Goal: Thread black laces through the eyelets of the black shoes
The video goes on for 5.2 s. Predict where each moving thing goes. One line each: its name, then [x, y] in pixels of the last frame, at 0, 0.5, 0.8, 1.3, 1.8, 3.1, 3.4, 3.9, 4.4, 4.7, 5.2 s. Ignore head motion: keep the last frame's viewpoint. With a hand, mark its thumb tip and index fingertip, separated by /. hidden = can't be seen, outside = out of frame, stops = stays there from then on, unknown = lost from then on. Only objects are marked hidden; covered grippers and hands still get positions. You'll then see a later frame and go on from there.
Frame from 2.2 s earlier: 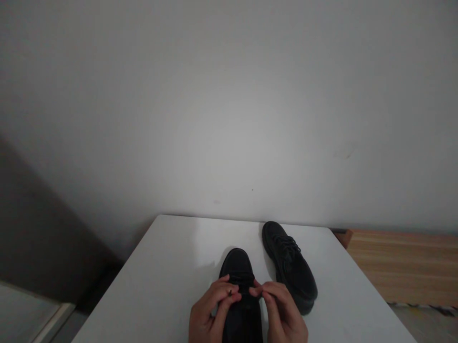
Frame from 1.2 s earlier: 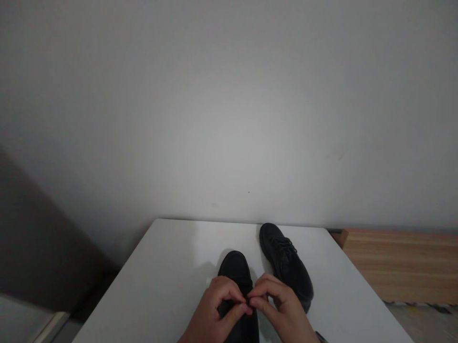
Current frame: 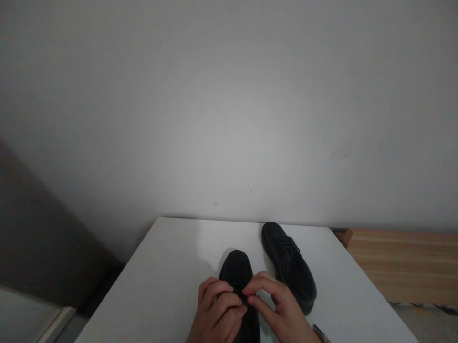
black shoe: [238, 297] [238, 297] [238, 297] [238, 297] [238, 297] [238, 297] [238, 297] [238, 297] [238, 297] [239, 303] [234, 288]
black shoe: [289, 268] [289, 268] [289, 268] [289, 268] [289, 268] [289, 268] [289, 268] [289, 268] [289, 268] [288, 268] [275, 287]
black shoelace: [242, 295] [245, 295] [245, 301] [244, 293] [246, 300] [241, 296] [242, 298] [241, 304] [240, 298] [239, 300] [234, 275]
black shoelace: [288, 247] [288, 247] [288, 247] [288, 247] [288, 247] [288, 247] [288, 247] [288, 247] [288, 247] [288, 247] [272, 266]
left hand: [240, 303]/[245, 314] [233, 307]/[238, 312] [245, 296]/[244, 296] [250, 303]/[248, 308] [242, 307]/[240, 313] [235, 301]/[246, 318] [234, 302]/[244, 311] [232, 310]/[234, 322] [228, 340]/[216, 285] [222, 317]/[222, 284] [215, 286]/[218, 264]
right hand: [246, 294]/[242, 298] [257, 292]/[253, 293] [253, 302]/[247, 306] [247, 298]/[242, 292] [254, 298]/[251, 309] [249, 302]/[240, 303] [246, 297]/[240, 303] [257, 303]/[249, 305] [295, 279]/[294, 268] [297, 268]/[296, 248] [298, 306]/[288, 271]

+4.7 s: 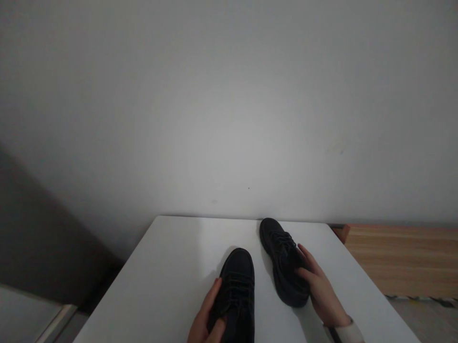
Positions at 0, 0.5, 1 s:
black shoe: [235, 298] [231, 284] [237, 278]
black shoe: [285, 263] [271, 282] [269, 277]
black shoelace: [237, 295] [231, 271] [237, 266]
black shoelace: [285, 243] [269, 262] [268, 263]
left hand: [219, 312]/[220, 280] [213, 282]/[216, 261] [222, 280]/[224, 258]
right hand: [294, 263]/[293, 244] [294, 300]/[285, 266] [285, 307]/[279, 269]

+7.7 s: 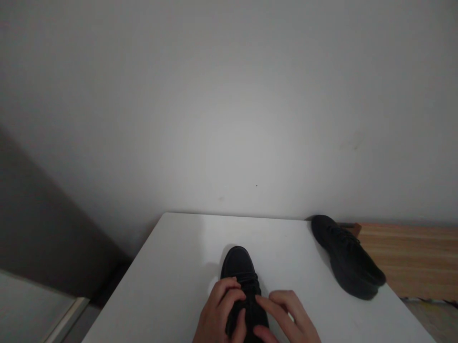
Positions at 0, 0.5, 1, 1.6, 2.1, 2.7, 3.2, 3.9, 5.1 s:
black shoelace: [249, 293] [253, 293] [246, 292] [246, 283] [245, 289] [244, 283] [251, 276] [244, 277] [266, 269]
left hand: [235, 310]/[246, 298] [241, 302]/[248, 297] unknown

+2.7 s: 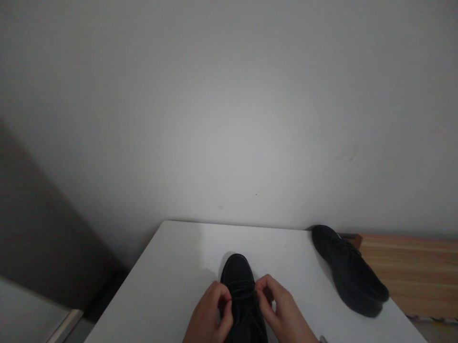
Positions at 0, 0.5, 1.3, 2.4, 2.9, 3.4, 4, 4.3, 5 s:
black shoelace: [243, 295] [250, 288] [244, 289] [266, 281] [264, 300] [244, 274] [247, 231] [303, 195] [226, 223]
left hand: [226, 303]/[231, 307] [214, 290]/[226, 282] [229, 295]/[234, 297] [212, 266]/[207, 265] [197, 300]/[201, 308] [228, 312]/[226, 281] [238, 328]/[220, 278] [236, 329]/[221, 277] [234, 307]/[243, 276]
right hand: [256, 290]/[256, 297] [280, 280]/[272, 269] [256, 288]/[252, 292] [347, 255]/[333, 263] unknown

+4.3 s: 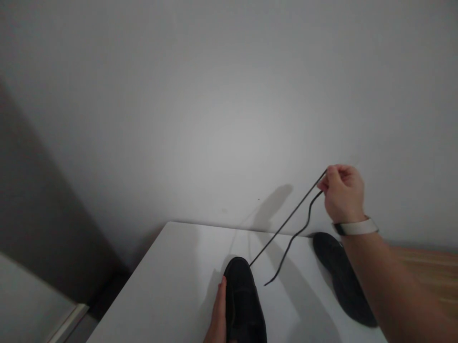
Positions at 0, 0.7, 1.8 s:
black shoelace: [304, 202] [233, 225] [222, 257]
left hand: [236, 332]/[222, 279] [235, 310]/[244, 279] [211, 288]/[216, 292]
right hand: [326, 164]/[330, 170] [244, 181]/[246, 184] [252, 234]/[250, 234]

